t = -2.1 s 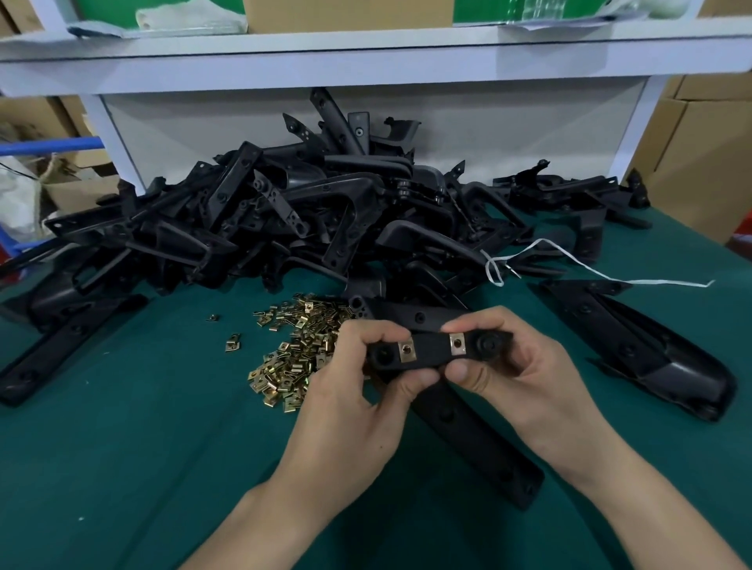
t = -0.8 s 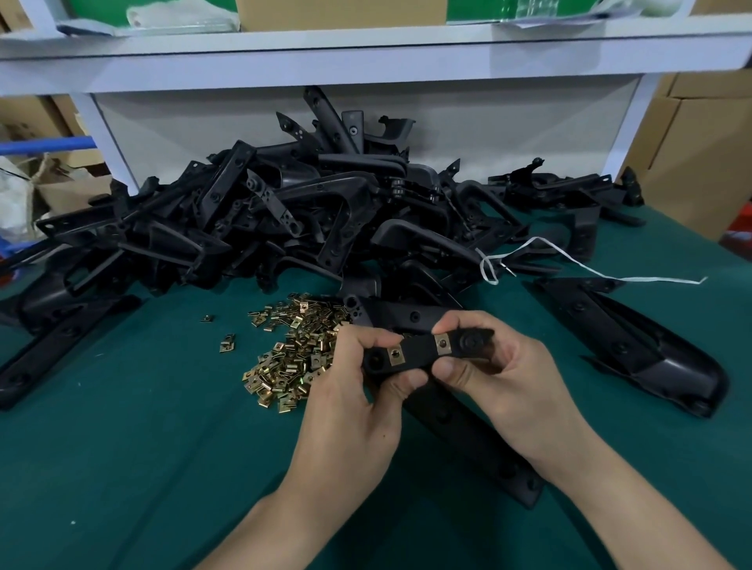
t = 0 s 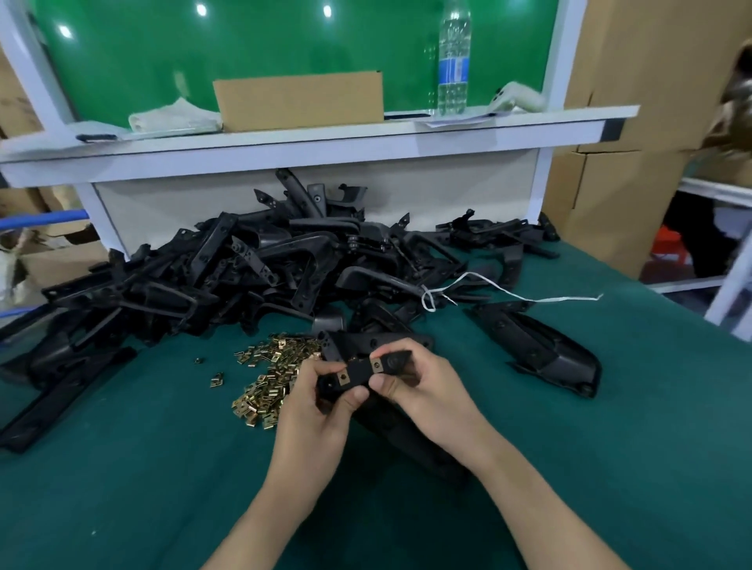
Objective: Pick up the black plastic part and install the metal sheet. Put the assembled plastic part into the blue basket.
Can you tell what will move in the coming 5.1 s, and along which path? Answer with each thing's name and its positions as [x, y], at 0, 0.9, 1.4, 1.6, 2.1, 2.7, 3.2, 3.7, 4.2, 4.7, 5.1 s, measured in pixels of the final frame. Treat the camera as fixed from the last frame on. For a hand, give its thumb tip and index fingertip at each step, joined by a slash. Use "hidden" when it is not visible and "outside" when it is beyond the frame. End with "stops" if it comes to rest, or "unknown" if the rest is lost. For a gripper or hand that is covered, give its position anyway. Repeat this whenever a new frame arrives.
black plastic part with two brass clips: [388, 417] outside hidden hidden hidden hidden hidden hidden hidden hidden hidden
black plastic bracket: [370, 341] [370, 341] [370, 341] [370, 341] [370, 341] [370, 341] [370, 341] [374, 335] [401, 353] [399, 337] [402, 339]
left hand: [362, 388]/[349, 374] outside outside outside [391, 424]/[372, 386] [346, 376]/[312, 346] [345, 369]/[345, 341] [349, 356]/[351, 346] [369, 371]/[371, 363] [351, 369]/[338, 347] [340, 374]/[333, 360]
right hand: [366, 376]/[369, 357] outside outside outside [442, 453]/[453, 405] [353, 384]/[364, 347] [353, 378]/[352, 357] [409, 310]/[395, 295] [390, 363]/[387, 336] [399, 360]/[409, 340] [404, 360]/[411, 337]

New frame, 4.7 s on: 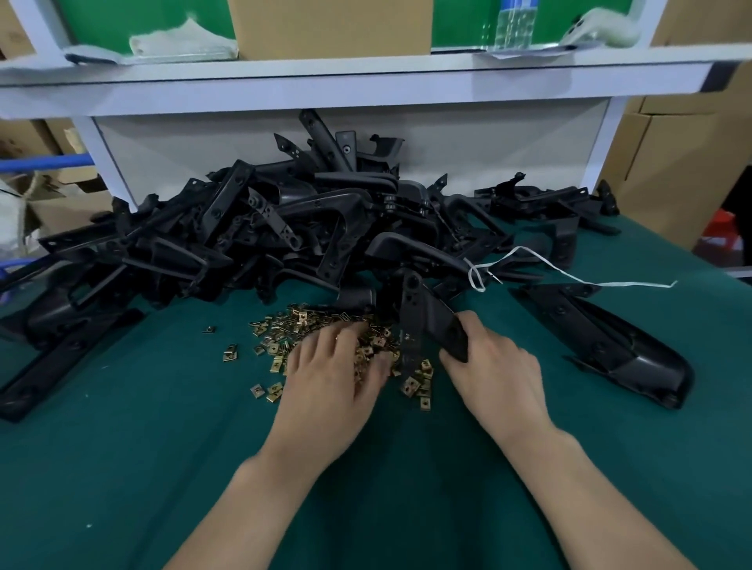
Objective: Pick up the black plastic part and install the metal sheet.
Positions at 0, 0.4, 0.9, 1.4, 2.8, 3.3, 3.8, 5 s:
brass metal clip: hidden hidden hidden hidden [376, 322] [370, 318] [377, 317] [393, 336]
left hand: [386, 356]/[368, 326] [369, 357]/[360, 340] [379, 365]/[359, 357] [377, 355]/[360, 357] [374, 322]/[385, 313] [370, 324]/[368, 299] [367, 326]/[380, 303] [393, 341]/[405, 330]

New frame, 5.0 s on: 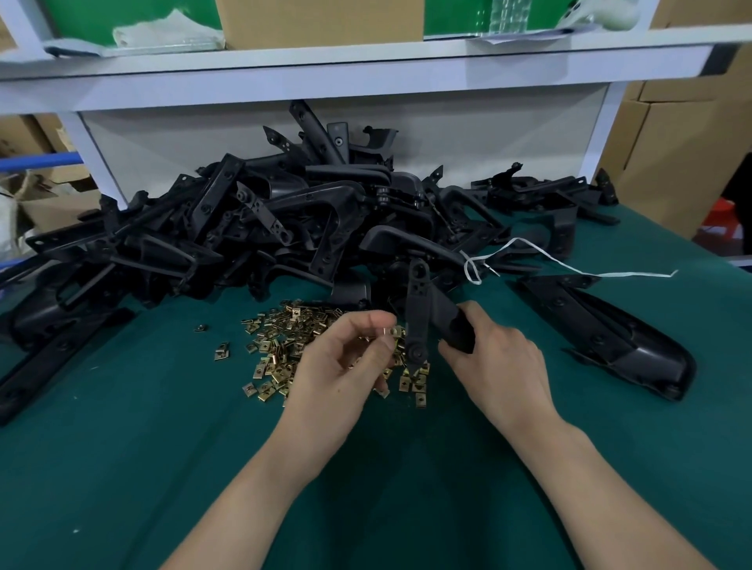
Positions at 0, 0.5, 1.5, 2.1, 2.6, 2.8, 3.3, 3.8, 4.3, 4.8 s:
black plastic bracket: [441, 311] [438, 313] [437, 317] [434, 317] [434, 312] [427, 311] [411, 321] stops
brass metal clip: [387, 331] [395, 332] [401, 337] [399, 340] [394, 327] [386, 330] [372, 343] [372, 343] stops
left hand: [387, 337]/[398, 325] [393, 339]/[401, 326] [402, 343]/[403, 326] [402, 351]/[399, 325] [397, 335]/[403, 325] [427, 339]/[413, 321] [403, 334]/[386, 364] [403, 335]/[386, 363] [403, 335]/[388, 367] [407, 338]/[389, 372]
right hand: [439, 338]/[455, 313] [438, 340]/[453, 317] [439, 342]/[454, 318] [435, 346]/[455, 323] [436, 339]/[455, 326] [433, 342]/[452, 329] [410, 356]/[434, 332] stops

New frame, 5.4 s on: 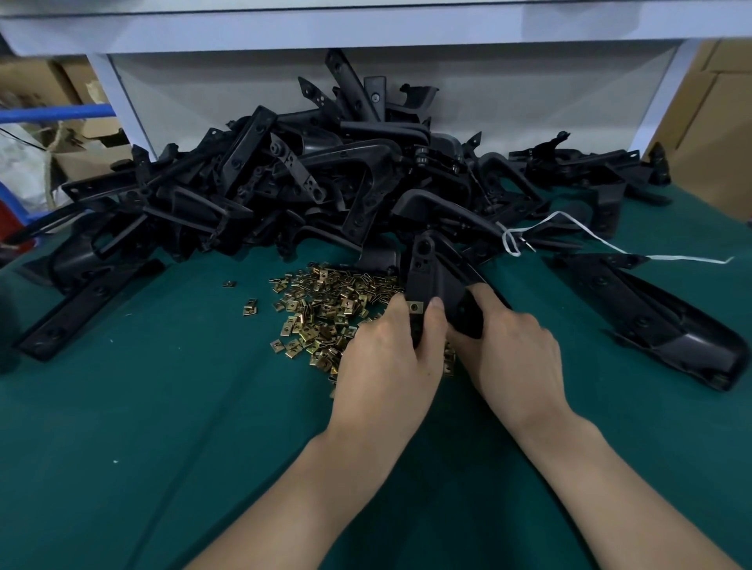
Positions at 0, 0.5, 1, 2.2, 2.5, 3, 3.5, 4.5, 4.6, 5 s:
black plastic bracket: [448, 288] [448, 288] [449, 288] [451, 286] [467, 280] stops
brass metal clip: [415, 307] [416, 308] [417, 302] [420, 299] [439, 288] [437, 292] stops
left hand: [441, 303]/[424, 328] [440, 300]/[415, 342] [433, 303]/[406, 334] [436, 300]/[404, 336] [382, 293]/[357, 297] [406, 331]/[396, 311] [403, 325]/[398, 319] [382, 294]/[378, 289] [386, 283]/[388, 280] [402, 280]/[411, 265]
right hand: [440, 322]/[465, 299] [443, 324]/[463, 297] [443, 319]/[463, 300] [443, 317]/[465, 301] [468, 310]/[483, 297] [471, 312]/[485, 297] [467, 313]/[481, 298] [465, 313]/[480, 294] stops

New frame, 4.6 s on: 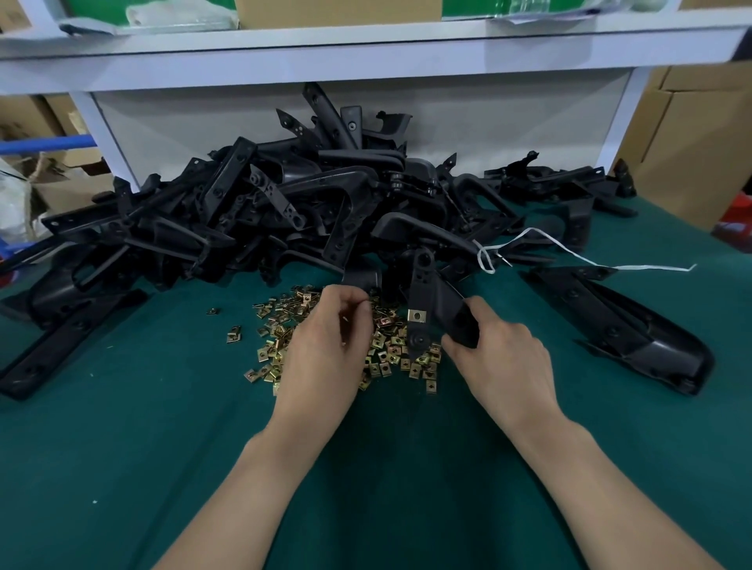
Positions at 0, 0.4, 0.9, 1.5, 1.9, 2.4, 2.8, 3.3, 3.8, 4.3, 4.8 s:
brass metal clip: [416, 315] [416, 316] [415, 315] [416, 315] [416, 314] [427, 303] [427, 302] [427, 302] stops
left hand: [365, 306]/[367, 303] [380, 303]/[388, 288] [364, 297]/[368, 287] [363, 302]/[373, 286] [360, 299]/[376, 295] [410, 364]/[395, 342] [411, 363]/[403, 353] [393, 345]/[375, 349] [371, 309]/[394, 292] [380, 304]/[386, 287] [379, 301]/[391, 290]

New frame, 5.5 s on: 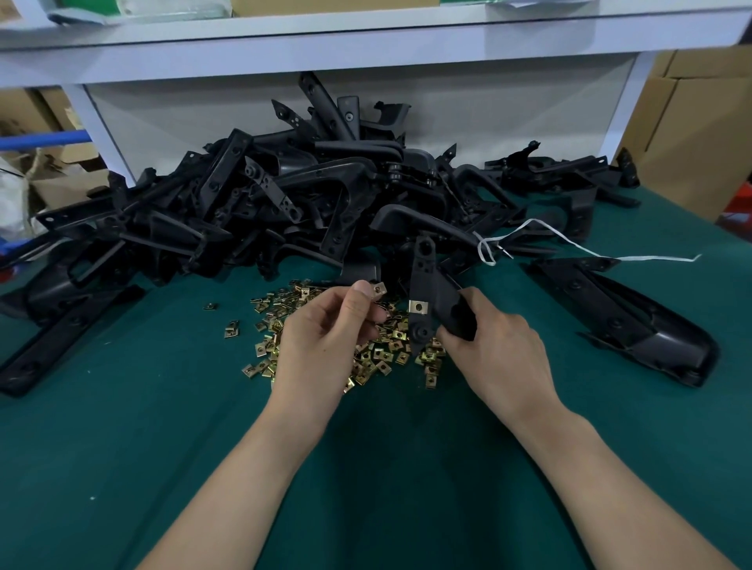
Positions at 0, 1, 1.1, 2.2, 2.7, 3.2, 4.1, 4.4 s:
black plastic bracket: [442, 294] [434, 302] [433, 303] [427, 311] [422, 314] [421, 316] [419, 313] [407, 308]
brass metal clip: [417, 307] [408, 323] [407, 324] [402, 333] [395, 338] [394, 342] [393, 341] hidden
brass metal clip: [377, 289] [386, 291] [383, 290] [382, 291] [380, 295] [381, 297] [371, 293] [361, 304]
left hand: [363, 280]/[384, 302] [373, 283]/[388, 305] [371, 280]/[385, 306] [368, 281]/[385, 305] [365, 286]/[392, 299] [374, 289]/[397, 321] [380, 297]/[400, 318] [396, 302]/[377, 337]
right hand: [439, 323]/[451, 302] [432, 334]/[444, 298] [431, 333]/[444, 299] [428, 341]/[440, 307] [423, 339]/[434, 307] [422, 341]/[432, 306] [427, 339]/[438, 311] [422, 346]/[436, 322]

